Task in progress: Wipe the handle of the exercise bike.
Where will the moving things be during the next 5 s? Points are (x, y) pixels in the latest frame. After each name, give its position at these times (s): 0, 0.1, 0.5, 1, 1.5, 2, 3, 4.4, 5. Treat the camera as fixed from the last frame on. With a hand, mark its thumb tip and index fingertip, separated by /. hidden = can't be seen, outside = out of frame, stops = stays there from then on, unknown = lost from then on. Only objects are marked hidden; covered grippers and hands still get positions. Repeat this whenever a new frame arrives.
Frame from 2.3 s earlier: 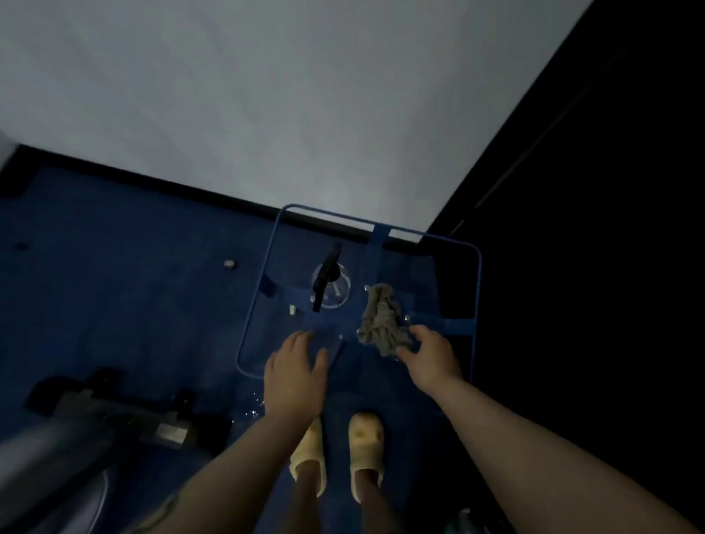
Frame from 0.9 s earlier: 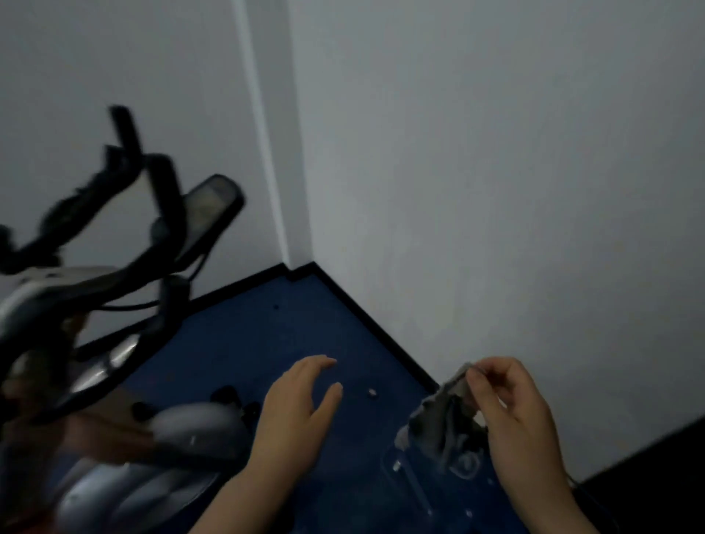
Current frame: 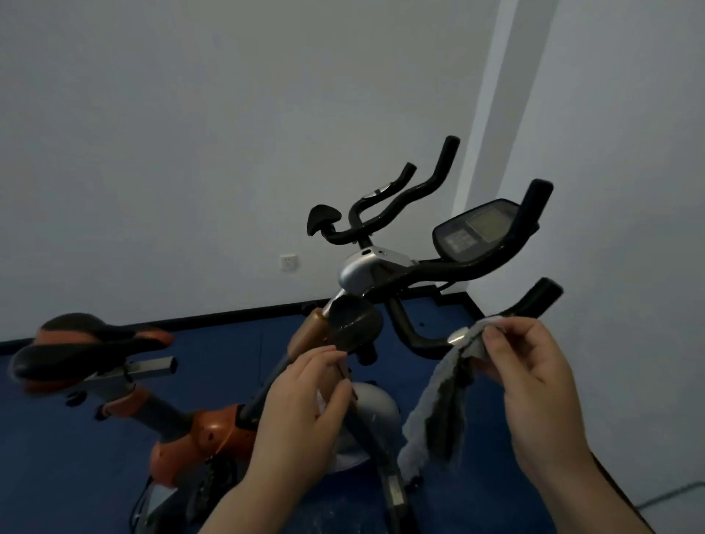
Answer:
gray cleaning cloth: (441, 405) (407, 378) (353, 304) (354, 332) (347, 346) (345, 327) (335, 323) (394, 338) (400, 346)
left hand: (350, 384)/(353, 354) (325, 373)/(332, 346) (309, 322)/(316, 301) (333, 307)/(339, 290) (336, 306)/(345, 291) (333, 304)/(342, 293) (331, 305)/(342, 302) (365, 295)/(373, 296) (362, 296)/(372, 301)
right hand: (493, 332)/(483, 329) (467, 305)/(460, 308) (387, 241)/(386, 242) (360, 315)/(361, 305) (359, 324)/(362, 321) (367, 288)/(368, 286) (340, 321)/(339, 320) (392, 303)/(405, 313) (401, 324)/(420, 331)

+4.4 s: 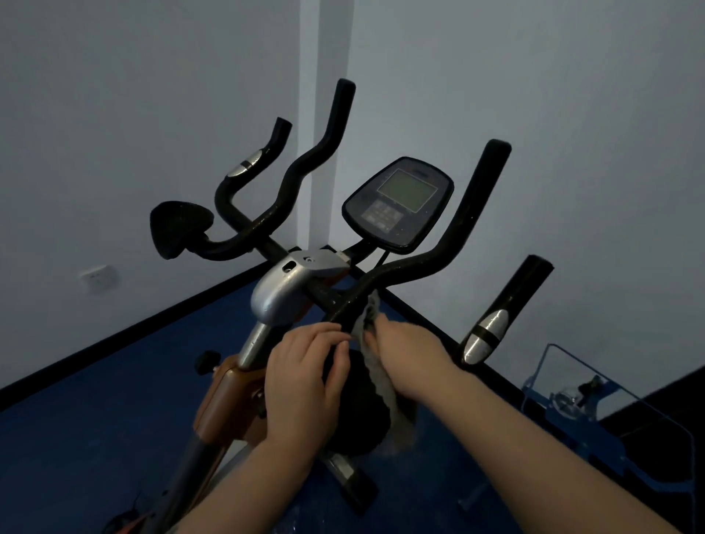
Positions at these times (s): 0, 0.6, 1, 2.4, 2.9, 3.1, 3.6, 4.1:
gray cleaning cloth: (381, 374) (401, 385) (450, 352) (501, 304) (475, 338) (458, 346) (406, 369) (327, 301)
left hand: (342, 344)/(348, 338) (341, 347)/(347, 345) (390, 340)/(389, 340) (384, 337)/(383, 341) (334, 336)/(341, 322) (335, 338)/(342, 325) (326, 336)/(324, 325) (324, 333)/(296, 310)
right hand: (363, 331)/(375, 334) (397, 359)/(410, 352) (427, 358)/(438, 363) (479, 321)/(468, 327) (379, 362)/(397, 350) (367, 348)/(375, 325) (379, 320)/(391, 332) (332, 333)/(307, 326)

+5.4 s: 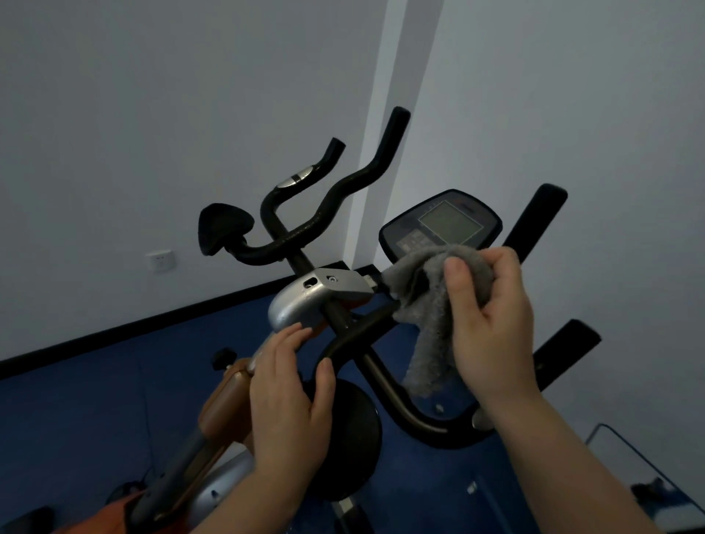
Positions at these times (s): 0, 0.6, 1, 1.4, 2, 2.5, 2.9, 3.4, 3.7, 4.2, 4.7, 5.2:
gray cleaning cloth: (432, 303) (336, 327) (370, 343) (336, 326) (424, 329) (458, 312) (481, 291) (556, 220) (562, 245) (538, 231) (449, 318) (381, 311)
left hand: (326, 361)/(312, 329) (324, 361)/(311, 328) (326, 362)/(312, 329) (325, 363)/(314, 333) (372, 332)/(371, 303) (389, 340)/(393, 300) (438, 312)/(442, 283) (439, 315)/(445, 288) (440, 317)/(447, 289) (442, 318)/(447, 289) (377, 325)/(384, 303) (334, 355)/(341, 336)
right hand: (447, 262)/(449, 265) (336, 350)/(320, 333) (351, 329)/(343, 303) (350, 341)/(332, 330) (435, 293)/(424, 275) (458, 277)/(447, 260) (473, 266)/(466, 260) (547, 189)/(538, 174) (583, 184)/(586, 175) (560, 195)/(558, 183) (445, 278)/(431, 272) (384, 311)/(380, 301)

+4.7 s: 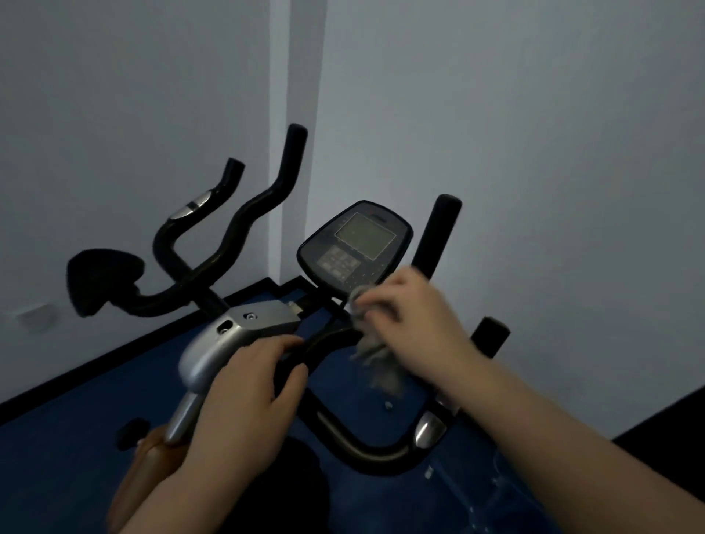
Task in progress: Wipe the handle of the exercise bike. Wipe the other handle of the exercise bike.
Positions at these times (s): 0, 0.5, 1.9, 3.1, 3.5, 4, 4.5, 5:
gray cleaning cloth: (376, 341) (307, 346) (253, 360) (295, 328) (347, 476) outside hidden hidden
left hand: (304, 366)/(308, 338) (260, 412)/(266, 386) (238, 420)/(252, 397) (243, 428)/(251, 407) (187, 521)/(192, 499) unknown
right hand: (365, 301)/(351, 296) (309, 347)/(304, 336) (250, 360)/(240, 358) (294, 319)/(304, 302) (334, 457)/(345, 445) outside unknown

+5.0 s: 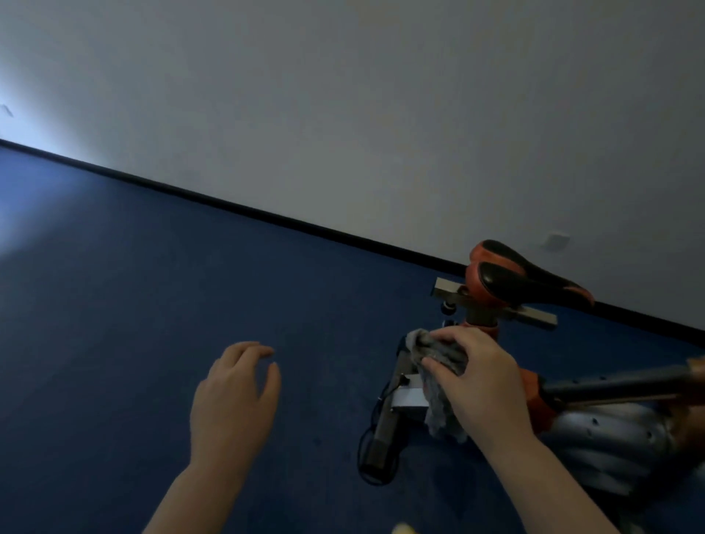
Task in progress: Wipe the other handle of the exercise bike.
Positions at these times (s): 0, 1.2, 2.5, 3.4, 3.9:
gray cleaning cloth: (436, 377) (388, 188) (569, 162) outside outside
left hand: (273, 365)/(272, 352) (323, 158)/(326, 160) (561, 134)/(566, 137) outside outside
right hand: (424, 365)/(429, 343) (388, 186)/(392, 176) (574, 161)/(587, 154) outside outside

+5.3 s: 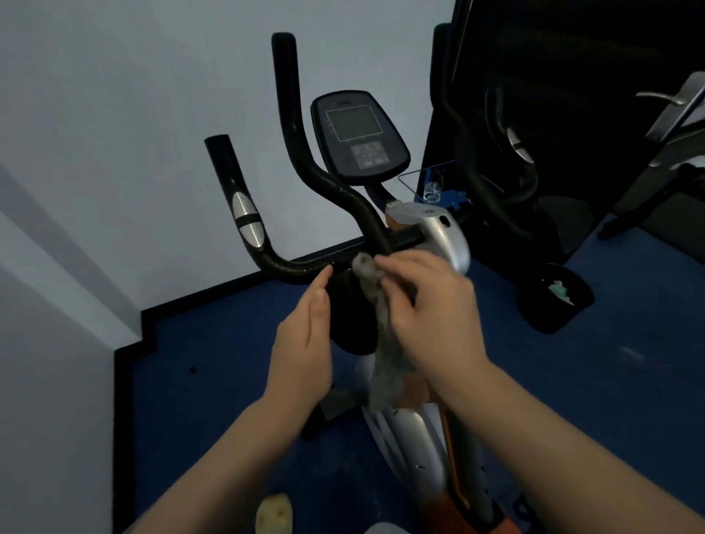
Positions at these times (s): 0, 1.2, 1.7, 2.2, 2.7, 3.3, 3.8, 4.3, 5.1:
gray cleaning cloth: (382, 330) (391, 309) (404, 256) (390, 243) (386, 232) (352, 205) (321, 174) (303, 159) (293, 56)
left hand: (320, 290)/(333, 264) (322, 297)/(333, 270) (346, 276)/(345, 242) (355, 270)/(355, 244) (344, 264)/(350, 244) (246, 157)/(230, 120) stops
right hand: (387, 281)/(375, 260) (395, 291)/(396, 261) (394, 270)/(401, 249) (387, 248)/(388, 234) (384, 234)/(380, 219) (347, 194)/(342, 181) (311, 156)/(307, 147) (288, 137)/(295, 125) (284, 44)/(282, 26)

